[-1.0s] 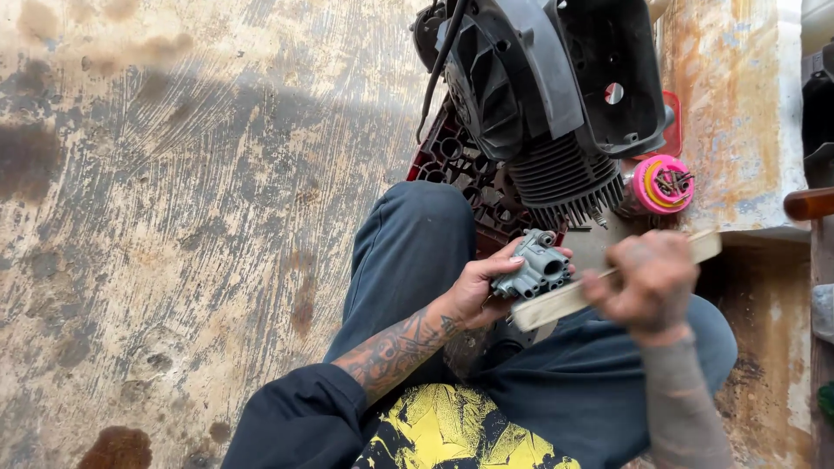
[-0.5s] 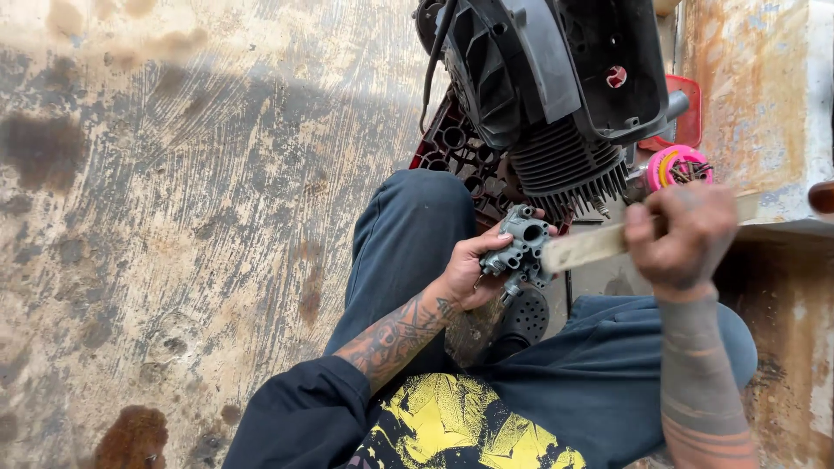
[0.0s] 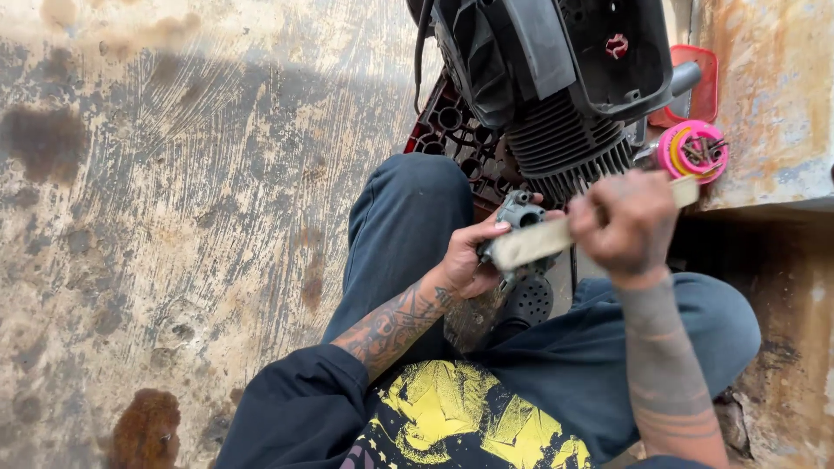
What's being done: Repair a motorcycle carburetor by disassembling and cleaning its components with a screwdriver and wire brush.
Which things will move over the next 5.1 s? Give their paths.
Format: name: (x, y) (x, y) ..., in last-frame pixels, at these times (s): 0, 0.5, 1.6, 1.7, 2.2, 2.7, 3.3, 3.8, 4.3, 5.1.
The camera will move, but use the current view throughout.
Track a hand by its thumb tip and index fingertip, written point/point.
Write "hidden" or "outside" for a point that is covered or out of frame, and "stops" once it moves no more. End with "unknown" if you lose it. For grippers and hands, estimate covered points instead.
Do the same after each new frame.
grey metal carburetor: (516, 232) (511, 234) (513, 229) (511, 235) (510, 234) (506, 233) (503, 232) (503, 245) (499, 237) (513, 244)
wooden-handled wire brush: (596, 221) (609, 213) (565, 239) (612, 204) (591, 226) (588, 217) (549, 242) (617, 206) (568, 236) (623, 195)
left hand: (505, 229)/(529, 195) (505, 222)/(533, 188) (504, 232)/(531, 197) (500, 230)/(524, 197) (499, 227)/(524, 194) (488, 236)/(515, 206) (492, 232)/(518, 200) (495, 234)/(523, 197) (490, 224)/(524, 194) (501, 236)/(532, 197)
right hand: (575, 196)/(597, 213) (588, 186)/(609, 202) (545, 217)/(569, 228) (583, 189)/(604, 205) (569, 200)/(595, 213) (560, 198)/(583, 214) (531, 218)/(555, 229) (588, 183)/(608, 202) (551, 208)/(571, 225) (591, 170)/(613, 192)

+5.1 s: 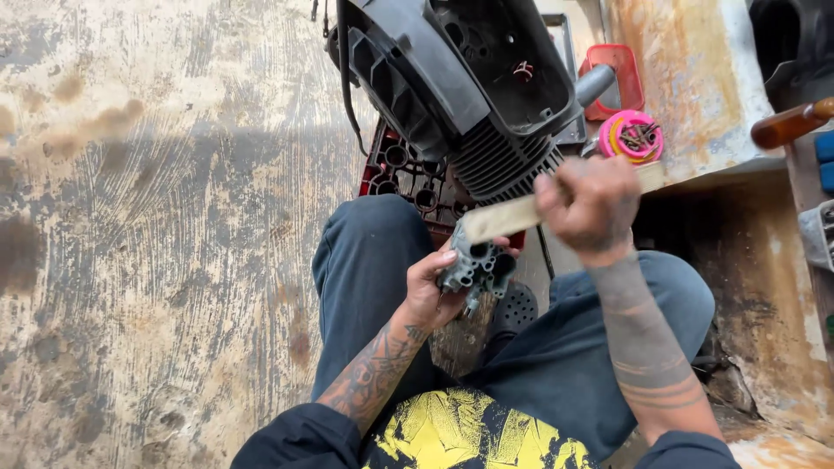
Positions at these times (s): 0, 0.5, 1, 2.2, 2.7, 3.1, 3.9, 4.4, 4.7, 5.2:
grey metal carburetor: (476, 264) (460, 254) (467, 263) (465, 258) (472, 262) (464, 256) (469, 260) (473, 265) (478, 269) (468, 257)
wooden-handled wire brush: (563, 202) (507, 255) (552, 219) (528, 245) (553, 230) (522, 251) (514, 257) (568, 220) (570, 213) (515, 263)
left hand: (462, 259)/(485, 215) (450, 249)/(469, 221) (452, 251)/(476, 218) (444, 254)/(476, 222) (453, 258)/(487, 216) (452, 254)/(478, 218) (454, 251)/(486, 225) (450, 249)/(483, 224) (456, 241)/(489, 234) (452, 239)/(483, 232)
right hand: (528, 184)/(555, 200) (477, 240)/(508, 242) (518, 206)/(545, 216) (496, 234)/(520, 239) (523, 214)/(548, 223) (496, 230)/(524, 239) (484, 244)/(514, 247) (531, 211)/(558, 219) (530, 205)/(555, 213) (492, 242)/(521, 244)

